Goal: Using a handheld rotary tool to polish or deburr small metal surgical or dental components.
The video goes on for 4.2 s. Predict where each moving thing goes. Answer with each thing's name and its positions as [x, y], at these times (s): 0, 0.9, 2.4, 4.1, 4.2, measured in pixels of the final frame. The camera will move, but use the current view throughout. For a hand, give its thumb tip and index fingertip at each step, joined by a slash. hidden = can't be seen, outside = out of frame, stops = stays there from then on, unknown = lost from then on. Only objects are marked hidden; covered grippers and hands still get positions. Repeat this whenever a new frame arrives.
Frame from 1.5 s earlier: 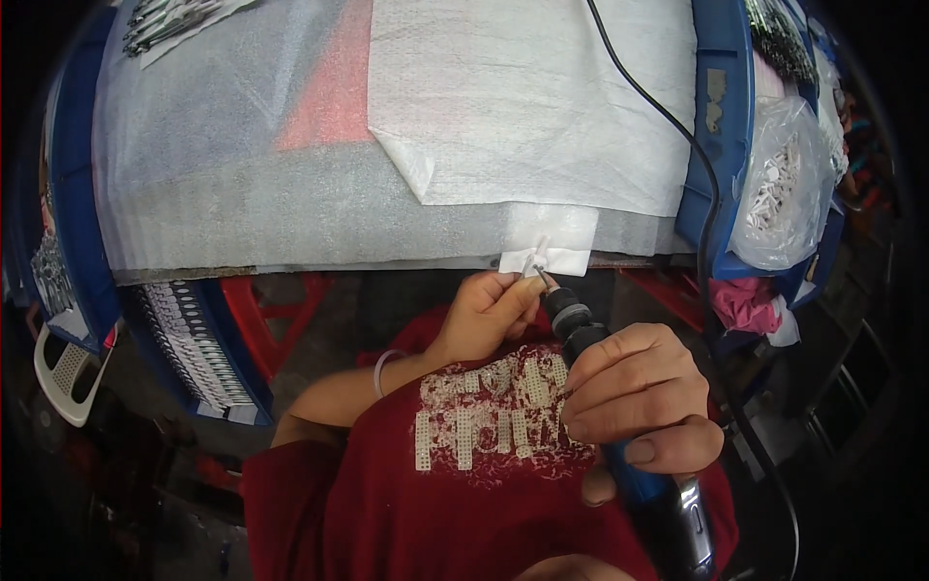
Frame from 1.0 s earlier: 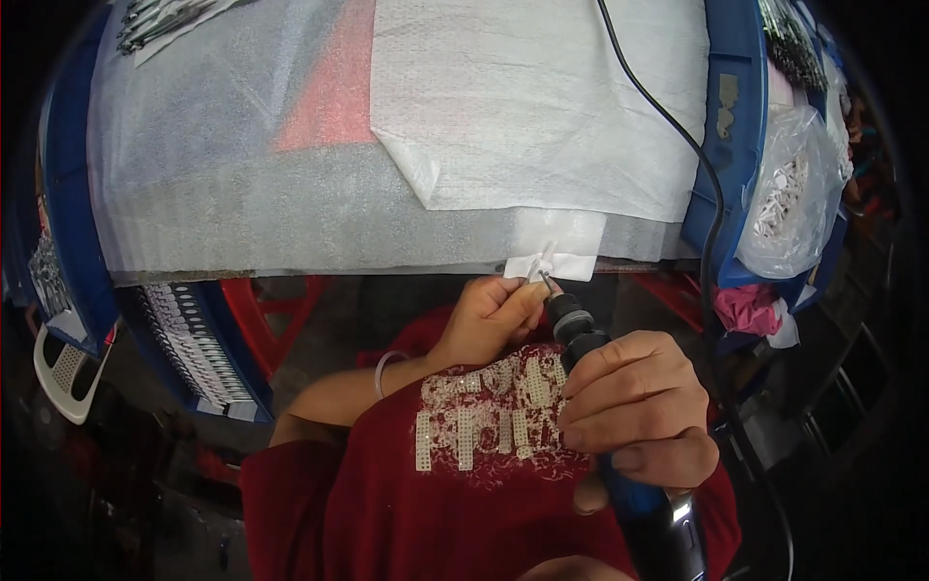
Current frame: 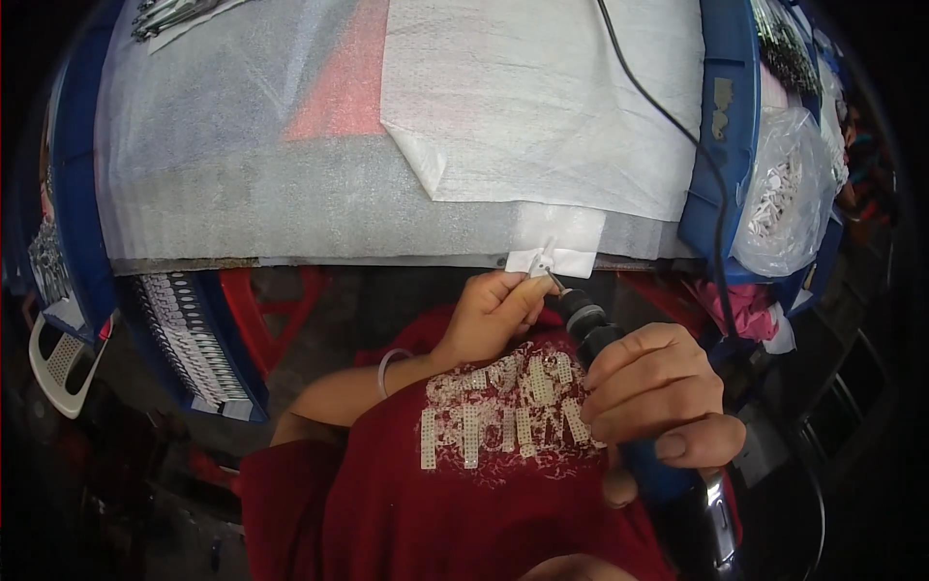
blue and black corded rotary tool: [649, 439] [633, 426] [650, 447] [698, 384] [698, 384]
right hand: [591, 501]/[666, 441] [576, 487]/[640, 428] [595, 497]/[668, 432] [622, 375]/[677, 327] [619, 374]/[674, 325]

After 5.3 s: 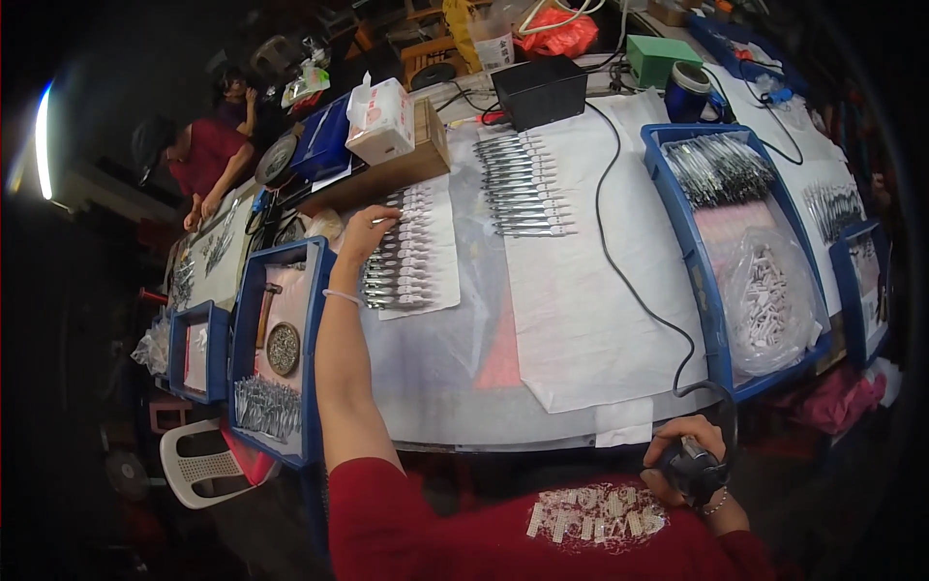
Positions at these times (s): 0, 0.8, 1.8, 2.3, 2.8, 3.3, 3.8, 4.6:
blue and black corded rotary tool: [691, 465] [687, 471] [706, 486] [709, 475] [675, 458] [694, 454] [656, 493] [633, 486]
slim metal instrument with white head: [537, 232] [537, 232] [535, 235] [602, 459] [614, 453] [617, 448] [622, 451] [623, 453]
left hand: [393, 224]/[396, 217] [402, 213]/[407, 206] [541, 240]/[539, 232] [599, 449]/[620, 463] [607, 438]/[628, 455] [611, 443]/[631, 454] [624, 455]/[639, 457] [624, 456]/[639, 458]
right hand: [635, 474]/[661, 434] [631, 477]/[655, 439] [656, 492]/[682, 453] [664, 485]/[682, 444] [634, 471]/[649, 436] [650, 469]/[661, 431] [632, 535]/[662, 487] [604, 528]/[631, 483]

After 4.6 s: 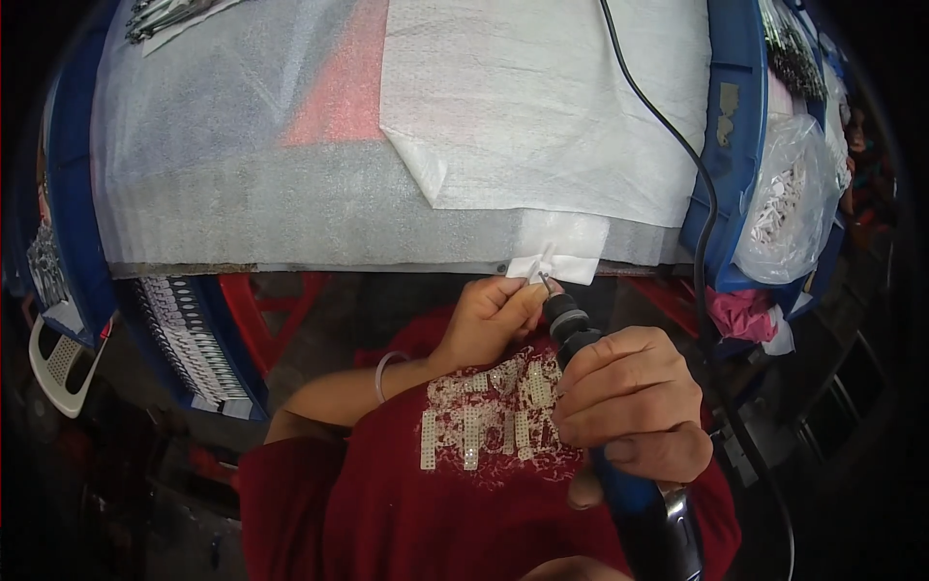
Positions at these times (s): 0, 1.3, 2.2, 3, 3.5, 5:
blue and black corded rotary tool: [621, 443] [645, 446] [631, 443] [628, 442] [633, 457] [715, 435]
slim metal instrument with white head: [536, 280] [536, 277] [537, 278] [537, 280] [533, 276] [187, 66]
left hand: [538, 288]/[558, 295] [542, 285]/[557, 293] [542, 288]/[556, 294] [542, 287]/[553, 306] [540, 284]/[552, 299] [187, 82]/[190, 37]
right hand: [559, 504]/[625, 447] [590, 504]/[655, 446] [575, 495]/[636, 438] [566, 500]/[631, 444] [578, 511]/[645, 459] [644, 430]/[716, 376]

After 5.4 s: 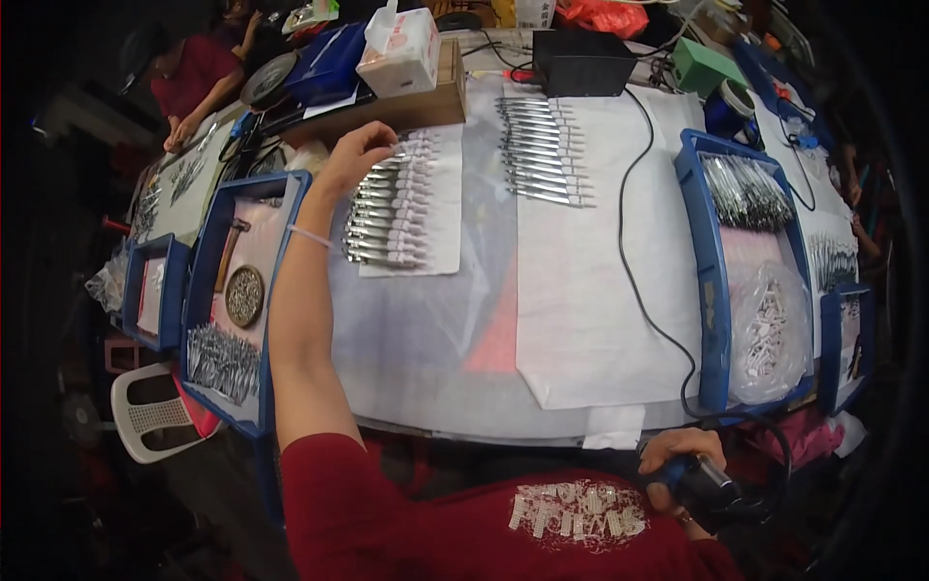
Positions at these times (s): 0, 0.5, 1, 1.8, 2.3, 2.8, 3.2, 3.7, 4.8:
blue and black corded rotary tool: [694, 484] [691, 465] [694, 496] [711, 527] [721, 506] [732, 492] [725, 484] [710, 488] [688, 501]
slim metal instrument with white head: [555, 199] [555, 199] [555, 199] [555, 199] [555, 199] [555, 199] [550, 198] [554, 206] [603, 457]
left hand: [390, 153]/[393, 144] [397, 154]/[404, 148] [531, 425]/[564, 415] unknown
right hand: [638, 491]/[673, 444] [633, 482]/[665, 429] [639, 495]/[669, 458] [658, 534]/[692, 496] [668, 512]/[697, 475] [677, 500]/[710, 456] [668, 493]/[704, 448] [656, 494]/[690, 450] [643, 500]/[665, 467]

